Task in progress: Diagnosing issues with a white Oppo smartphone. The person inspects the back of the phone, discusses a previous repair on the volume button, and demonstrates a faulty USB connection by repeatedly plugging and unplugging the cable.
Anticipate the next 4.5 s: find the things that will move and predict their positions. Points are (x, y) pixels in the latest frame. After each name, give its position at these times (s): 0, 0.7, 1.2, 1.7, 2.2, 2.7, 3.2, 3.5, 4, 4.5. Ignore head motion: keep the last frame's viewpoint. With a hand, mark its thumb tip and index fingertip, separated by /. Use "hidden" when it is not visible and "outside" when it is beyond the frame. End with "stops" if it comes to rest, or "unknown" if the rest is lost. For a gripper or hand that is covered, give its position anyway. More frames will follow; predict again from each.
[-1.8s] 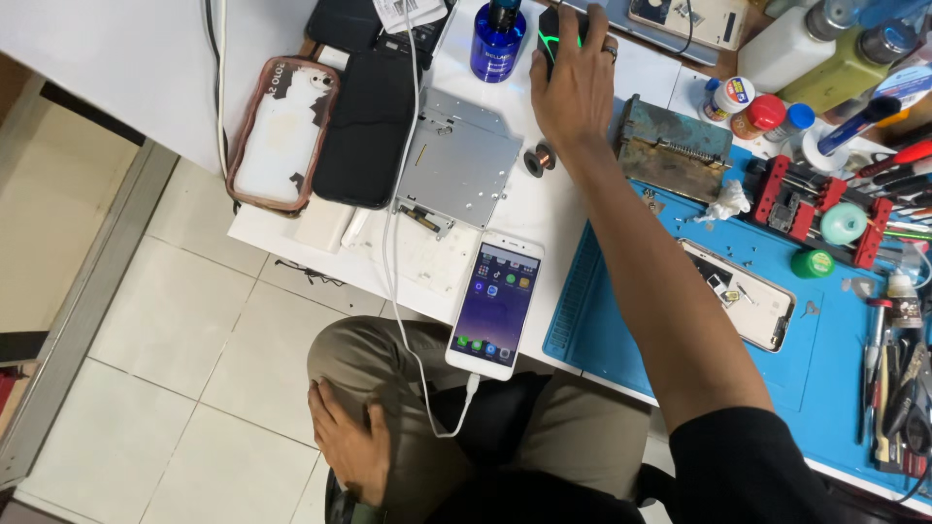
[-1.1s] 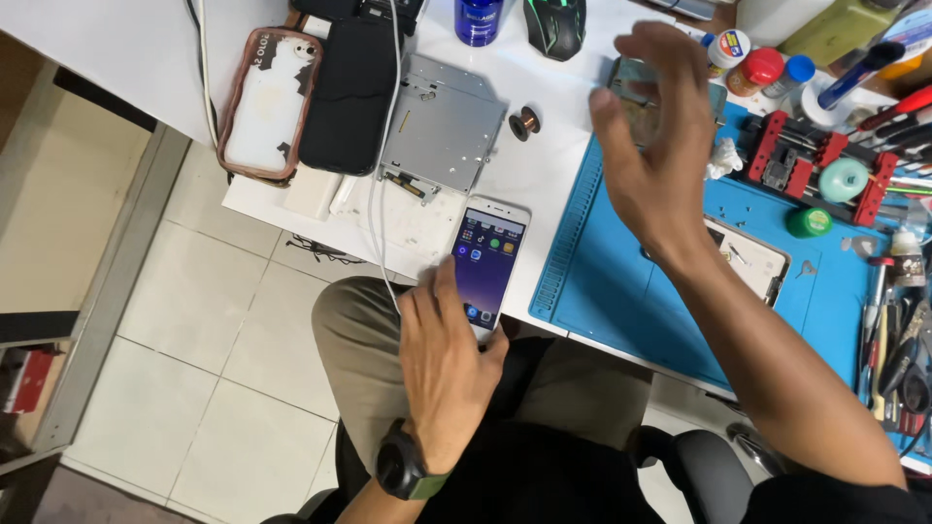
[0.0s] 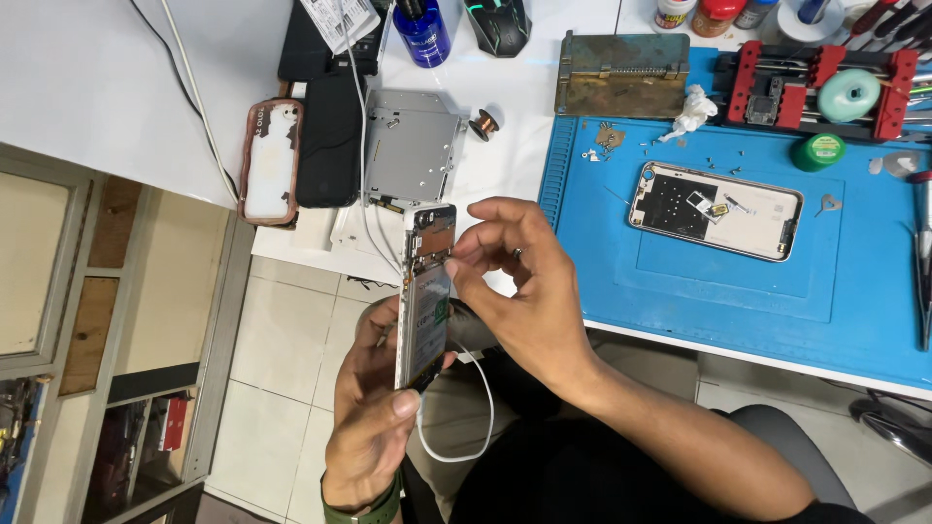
white Oppo smartphone: (425, 295) (437, 299) (438, 306) (511, 305) (528, 288) (468, 289) (443, 292) (447, 288) (456, 275) (468, 284)
white USB cable: (382, 256) (387, 258) (382, 256) (402, 274) (413, 282) (332, 148) (299, 175) (294, 168) (291, 165) (301, 183)
left hand: (413, 395)/(408, 302) (424, 404)/(416, 301) (411, 422)/(410, 307) (509, 391)/(440, 317) (511, 353)/(452, 322) (436, 376)/(376, 397) (398, 399)/(341, 426) (403, 394)/(344, 423) (408, 390)/(350, 417) (416, 389)/(367, 412)
right hand: (452, 267)/(471, 217) (468, 260)/(477, 237) (458, 267)/(462, 249) (569, 217)/(564, 188) (506, 227)/(494, 204) (262, 332)/(242, 323) (220, 398)/(200, 389) (223, 397)/(188, 386) (219, 362)/(155, 345) (284, 400)/(219, 381)

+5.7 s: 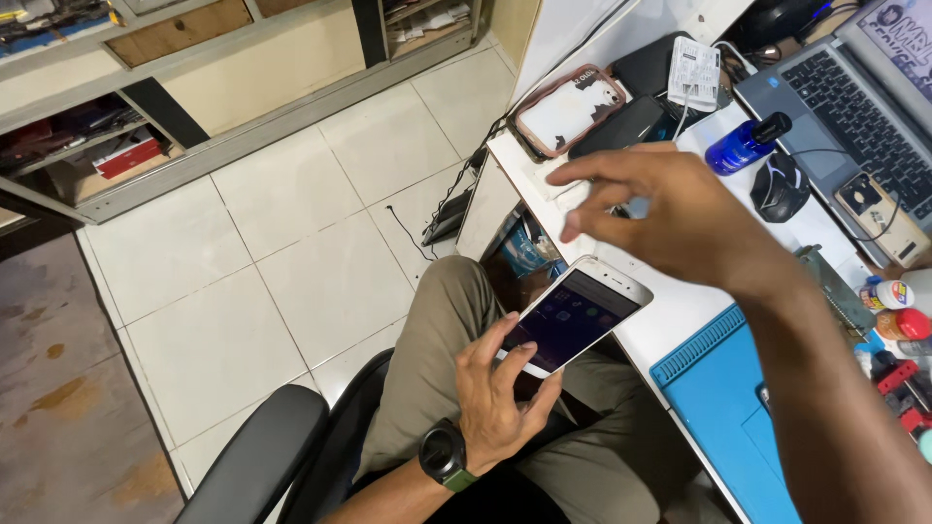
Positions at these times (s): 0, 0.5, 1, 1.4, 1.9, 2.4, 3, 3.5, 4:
white Oppo smartphone: (572, 317) (562, 310) (618, 306) (645, 333) (643, 327) stops
white USB cable: (677, 134) (616, 224) (664, 213) (624, 266) (621, 262) (633, 253) stops
black computer mouse with LED lights: (779, 186) (779, 186) (779, 186) (779, 186) (792, 188) (796, 188) stops
left hand: (559, 366)/(529, 347) (554, 362)/(522, 340) (603, 365)/(588, 303) (619, 383)/(629, 320) (623, 382)/(629, 314) (637, 385)/(622, 299) (593, 386)/(574, 354) (587, 380)/(580, 358) (593, 377)/(588, 363)
right hand: (572, 214)/(548, 184) (644, 198)/(631, 160) (790, 311)/(777, 295) (797, 258)/(816, 239) (761, 186)/(810, 176) (765, 190)/(813, 167) (765, 187)/(802, 170) (760, 193)/(794, 173) (755, 194)/(790, 169)

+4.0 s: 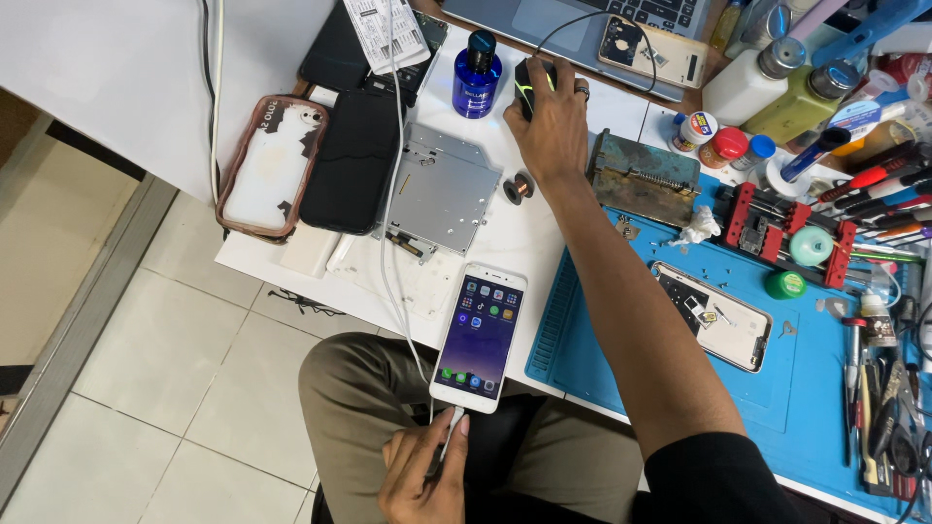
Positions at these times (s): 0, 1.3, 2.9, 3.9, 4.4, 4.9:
white USB cable: (400, 303) (402, 295) (399, 324) (404, 320) stops
black computer mouse with LED lights: (536, 89) (537, 87) (542, 144) stops
left hand: (469, 419)/(454, 411) (462, 411)/(438, 400) (447, 446)/(427, 420) (467, 433)/(459, 429) (471, 432)/(457, 426) (470, 434)/(452, 425)

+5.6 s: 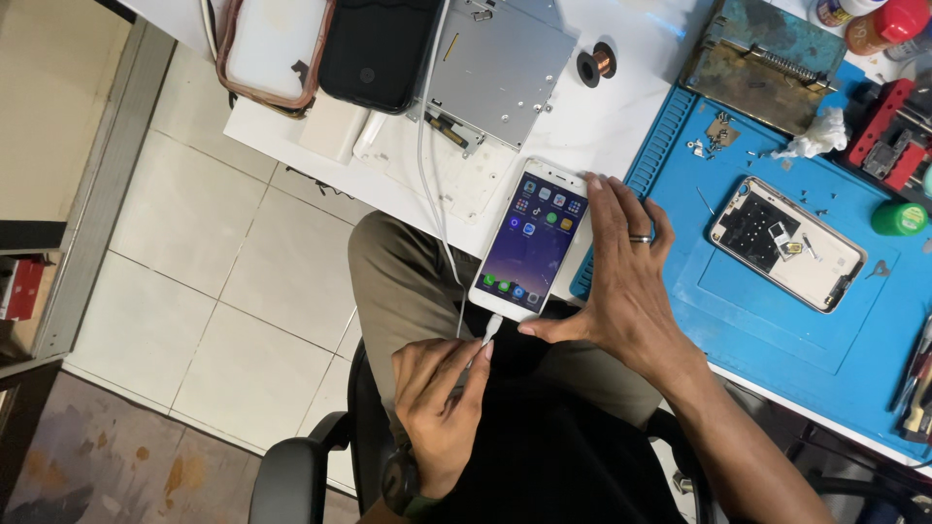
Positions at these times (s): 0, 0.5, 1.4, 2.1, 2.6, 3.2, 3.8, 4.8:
left hand: (489, 346)/(485, 345) (493, 344)/(488, 348) (496, 341)/(486, 336) (494, 337)/(488, 333) (497, 335)/(488, 315) (499, 334)/(504, 334) (489, 339)/(486, 314) (495, 344)/(476, 332)
right hand: (515, 339)/(590, 186) (515, 338)/(589, 187) (514, 338)/(583, 191) (514, 334)/(580, 190) (515, 334)/(584, 188) (512, 335)/(578, 190) (516, 331)/(572, 195) (530, 318)/(576, 185)

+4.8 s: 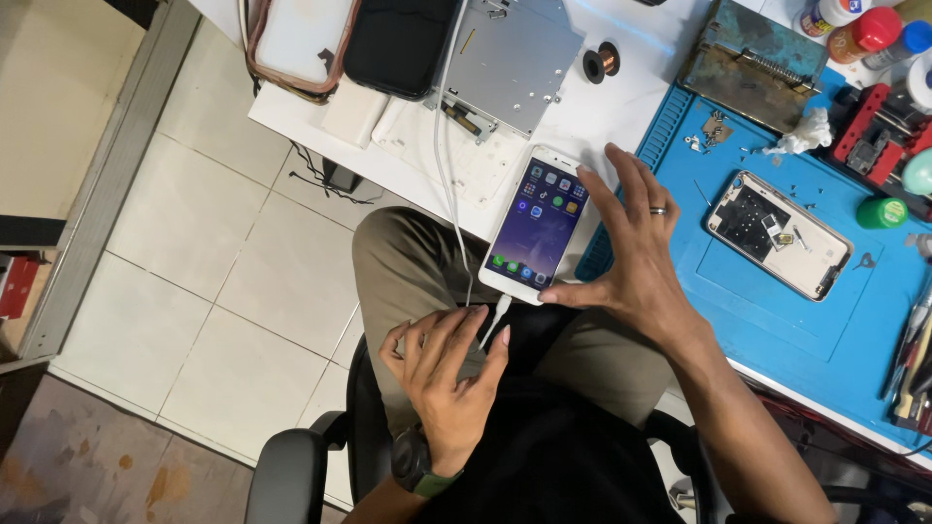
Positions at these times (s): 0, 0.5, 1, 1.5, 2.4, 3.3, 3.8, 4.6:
left hand: (505, 326)/(487, 314) (503, 329)/(485, 317) (398, 327)/(366, 309) (398, 315)/(328, 295) (399, 308)/(337, 286) (402, 309)/(339, 287) (404, 317)/(340, 294) (417, 308)/(321, 283)
right hand: (539, 301)/(585, 172) (550, 250)/(566, 173) (679, 215)/(670, 219) (623, 257)/(612, 242) (558, 400)/(568, 412) outside outside outside

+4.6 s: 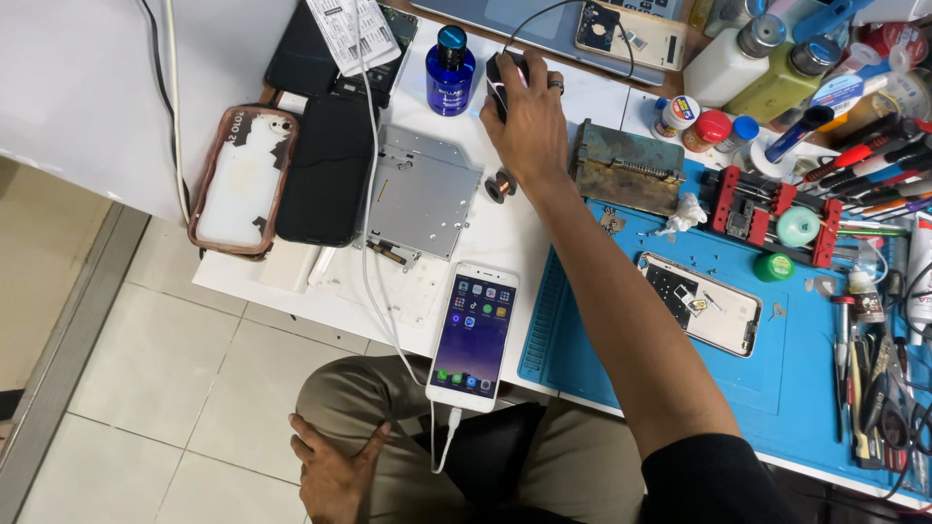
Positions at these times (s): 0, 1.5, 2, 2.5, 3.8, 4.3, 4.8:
left hand: (389, 425)/(288, 418) (339, 410)/(272, 417) (319, 434)/(258, 434) (352, 402)/(329, 368) (370, 400)/(349, 361) stops
right hand: (495, 99)/(502, 58) (480, 89)/(490, 40) unknown

